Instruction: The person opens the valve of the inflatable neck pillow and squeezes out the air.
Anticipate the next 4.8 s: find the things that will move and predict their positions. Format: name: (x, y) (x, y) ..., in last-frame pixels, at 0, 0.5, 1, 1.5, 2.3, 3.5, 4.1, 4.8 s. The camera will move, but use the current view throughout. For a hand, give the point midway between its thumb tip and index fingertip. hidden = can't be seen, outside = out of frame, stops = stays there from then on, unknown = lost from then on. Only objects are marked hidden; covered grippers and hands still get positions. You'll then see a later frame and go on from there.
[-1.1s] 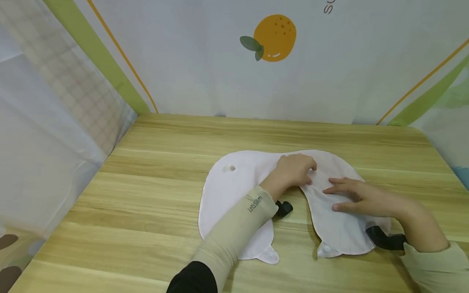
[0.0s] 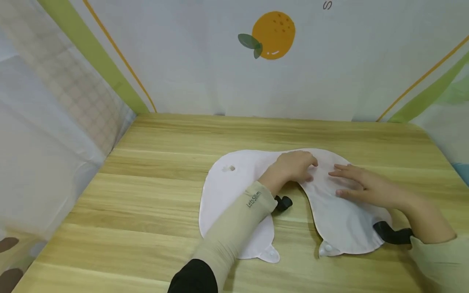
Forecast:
left hand: (312, 172) (319, 171) (317, 172) (314, 172) (309, 172) (297, 172) (295, 172) (287, 171)
right hand: (330, 186) (326, 173) (323, 176) (322, 177) (322, 177) (320, 176) (312, 176) (311, 176)

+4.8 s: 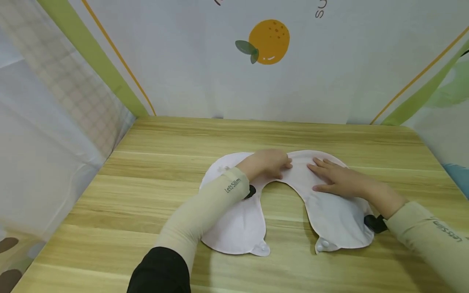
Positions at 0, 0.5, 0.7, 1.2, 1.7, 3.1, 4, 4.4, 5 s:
left hand: (284, 172) (280, 172) (279, 172) (271, 174) (267, 174) (252, 173) (242, 172) (236, 171) (231, 170)

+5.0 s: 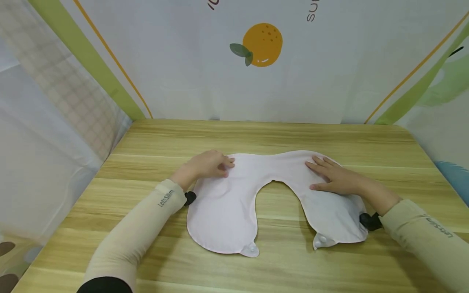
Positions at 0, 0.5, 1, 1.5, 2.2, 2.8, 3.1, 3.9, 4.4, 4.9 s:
left hand: (227, 171) (234, 171) (251, 175) (242, 177) (228, 176) (217, 175) (210, 175) (194, 182) (208, 215) (212, 230)

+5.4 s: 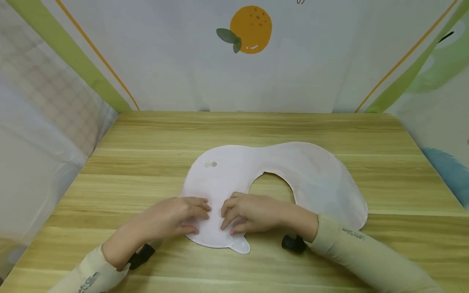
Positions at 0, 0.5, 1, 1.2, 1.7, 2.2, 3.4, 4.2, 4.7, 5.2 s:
left hand: (199, 226) (197, 227) (198, 226) (198, 225) (196, 220) (195, 216) (195, 212) (196, 208) stops
right hand: (223, 233) (224, 230) (224, 226) (225, 223) (227, 214) (228, 209) (228, 196) (227, 189) (225, 186) (224, 182)

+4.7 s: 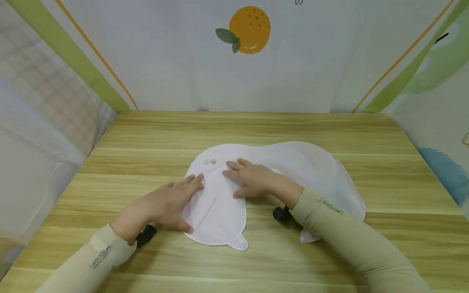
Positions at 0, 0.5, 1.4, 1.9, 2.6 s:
left hand: (195, 206) (197, 204) (204, 187) (203, 184) (208, 171)
right hand: (224, 185) (223, 181) (218, 179) (218, 172) (212, 166)

